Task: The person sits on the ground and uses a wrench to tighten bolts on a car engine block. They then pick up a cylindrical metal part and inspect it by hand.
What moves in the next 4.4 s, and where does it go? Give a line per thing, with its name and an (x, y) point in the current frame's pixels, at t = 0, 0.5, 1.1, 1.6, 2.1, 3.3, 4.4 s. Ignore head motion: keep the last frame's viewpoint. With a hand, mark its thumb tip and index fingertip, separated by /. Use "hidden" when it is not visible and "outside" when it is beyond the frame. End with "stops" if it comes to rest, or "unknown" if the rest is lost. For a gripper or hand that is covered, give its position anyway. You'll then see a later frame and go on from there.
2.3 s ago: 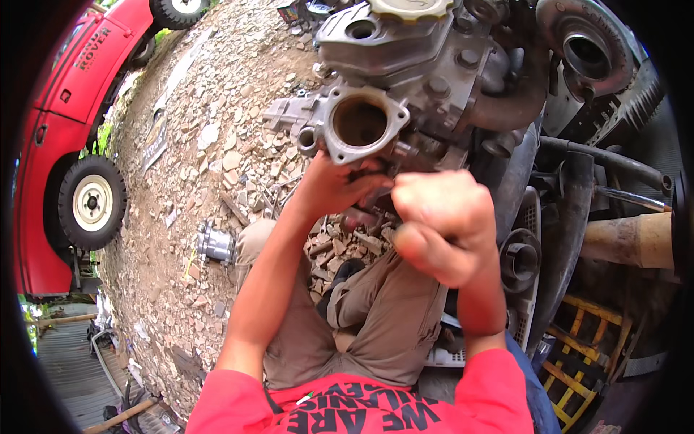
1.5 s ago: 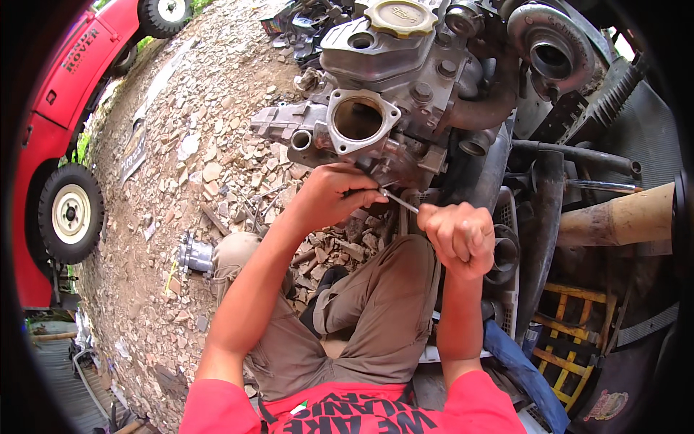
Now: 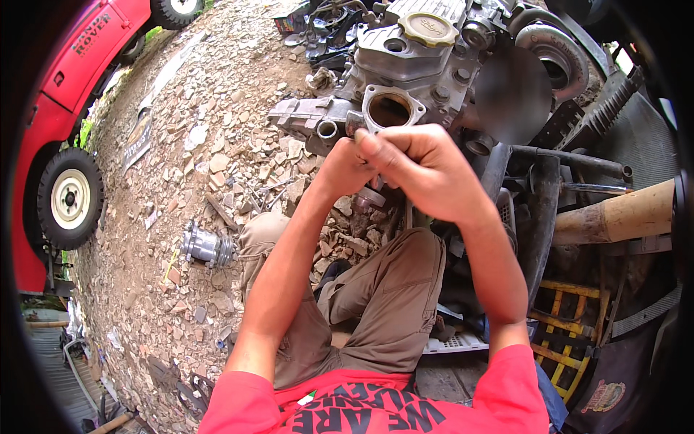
silver metal wrench: (356, 126) (356, 126) (406, 155) (427, 165) (427, 182) (351, 114) (434, 177)
left hand: (386, 160)/(387, 165) (393, 168)/(398, 162) (397, 164)/(399, 162) (383, 183)/(378, 174) (395, 177)/(393, 176) (397, 160)/(396, 150) (392, 183)/(387, 165)
right hand: (363, 141)/(371, 180) (373, 174)/(395, 188) (406, 166)/(424, 192) (453, 225)/(464, 225) (498, 199)/(477, 227) (355, 125)/(383, 146) (510, 233)/(482, 232)

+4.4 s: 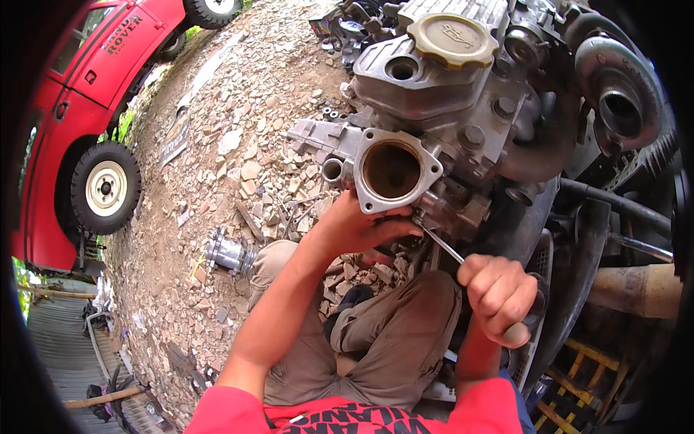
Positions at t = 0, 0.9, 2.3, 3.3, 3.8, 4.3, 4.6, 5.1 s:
silver metal wrench: (449, 250) (370, 254) (410, 271) (382, 226) (418, 234) (439, 240) (436, 249) (339, 193)
left hand: (409, 234)/(405, 212) (424, 217)/(432, 207) (405, 238)/(408, 230) (416, 217)/(422, 202) (392, 222)/(387, 211) (396, 223)/(390, 210) (408, 227)/(409, 213) (389, 197)/(384, 202)
right hand: (519, 348)/(495, 322) (365, 214)/(387, 263) (480, 307)/(465, 318) (379, 250)/(404, 245) (413, 288)/(444, 291) (501, 270)/(484, 292) (499, 261)/(480, 294) (329, 226)/(352, 242)

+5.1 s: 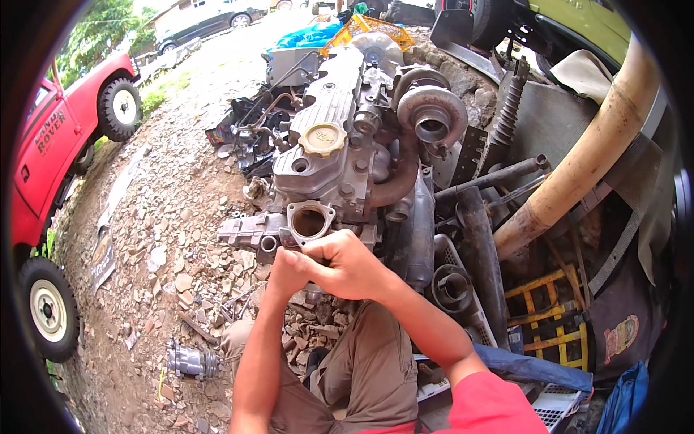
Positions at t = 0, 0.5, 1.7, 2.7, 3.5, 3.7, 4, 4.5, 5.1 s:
silver metal wrench: (291, 242) (296, 236) hidden (353, 260) (335, 249) stops
left hand: (314, 255)/(312, 261) (326, 256)/(325, 261) (317, 264)/(314, 260) (329, 262)/(321, 255) (333, 249)/(333, 247) (329, 249)/(329, 245) (326, 251)/(329, 244) (334, 252)/(332, 245) (334, 250)/(332, 245)
right hand: (292, 259)/(305, 271) (308, 244)/(324, 262) (331, 264)/(354, 272) (363, 262)/(360, 257) (360, 259)/(358, 254) (347, 261)/(348, 256) (343, 268)/(345, 263) (360, 263)/(359, 257) (363, 266)/(363, 261)

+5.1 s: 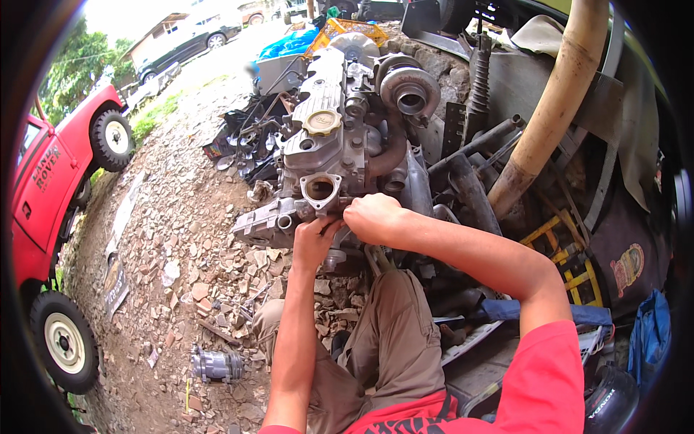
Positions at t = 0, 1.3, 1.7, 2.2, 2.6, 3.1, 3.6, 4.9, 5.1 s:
silver metal wrench: (342, 218) (353, 221) (355, 223) (352, 219) (356, 226) (353, 223) (340, 221) (353, 225) (352, 222)

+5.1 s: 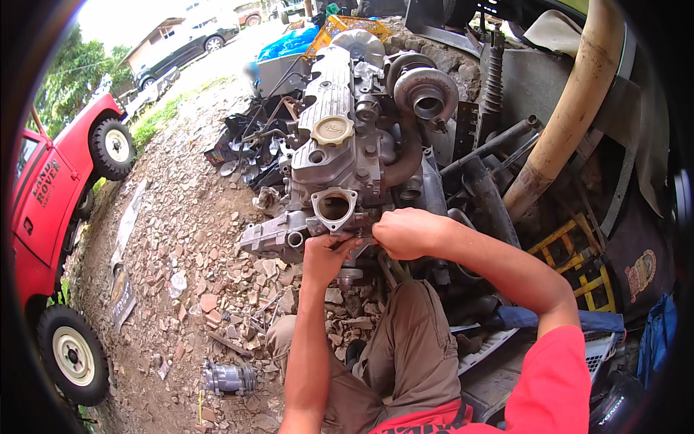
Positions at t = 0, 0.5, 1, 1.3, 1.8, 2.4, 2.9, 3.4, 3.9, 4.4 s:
silver metal wrench: (369, 237) (371, 234) (374, 236) (371, 235) (377, 240) (369, 232) (363, 237) (391, 235) (379, 235) (361, 234)
left hand: (356, 241)/(354, 240) (359, 239)/(354, 235) (360, 238)/(357, 235) (360, 238)/(358, 234) (362, 241)/(358, 236) stops
right hand: (393, 244)/(394, 242) (395, 238)/(397, 234) (378, 243)/(387, 241) (379, 244)/(388, 244) (382, 247)/(393, 246) (393, 236)/(396, 233) (390, 239)/(393, 237) stops

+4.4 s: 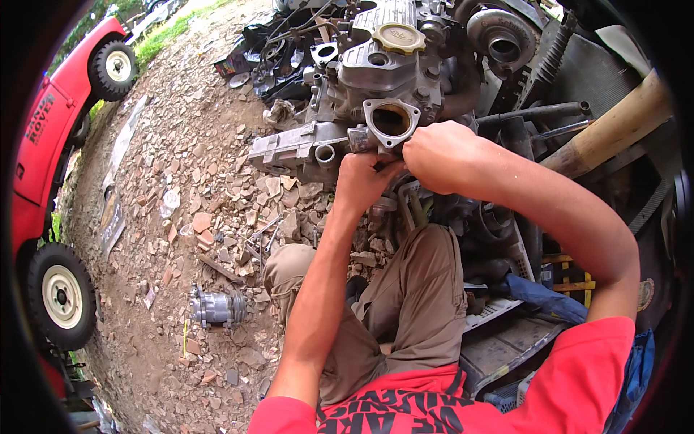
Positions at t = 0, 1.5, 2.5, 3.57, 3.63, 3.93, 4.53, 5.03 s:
silver metal wrench: (403, 161) (415, 163) (408, 170) (412, 158) (414, 159) (415, 165) stops
left hand: (404, 167)/(395, 160) (398, 165)/(396, 165) (399, 170)/(391, 164) (401, 165)/(396, 160) (402, 166)/(396, 161) (403, 169)/(395, 162) (401, 177)/(395, 170) (390, 167)/(390, 162)
right hand: (433, 173)/(437, 168) (432, 174)/(440, 179) (411, 176)/(414, 178) (434, 169)/(436, 170) (436, 168)/(441, 170) (422, 173)/(431, 177) (431, 183)/(438, 182) (420, 171)/(421, 170)

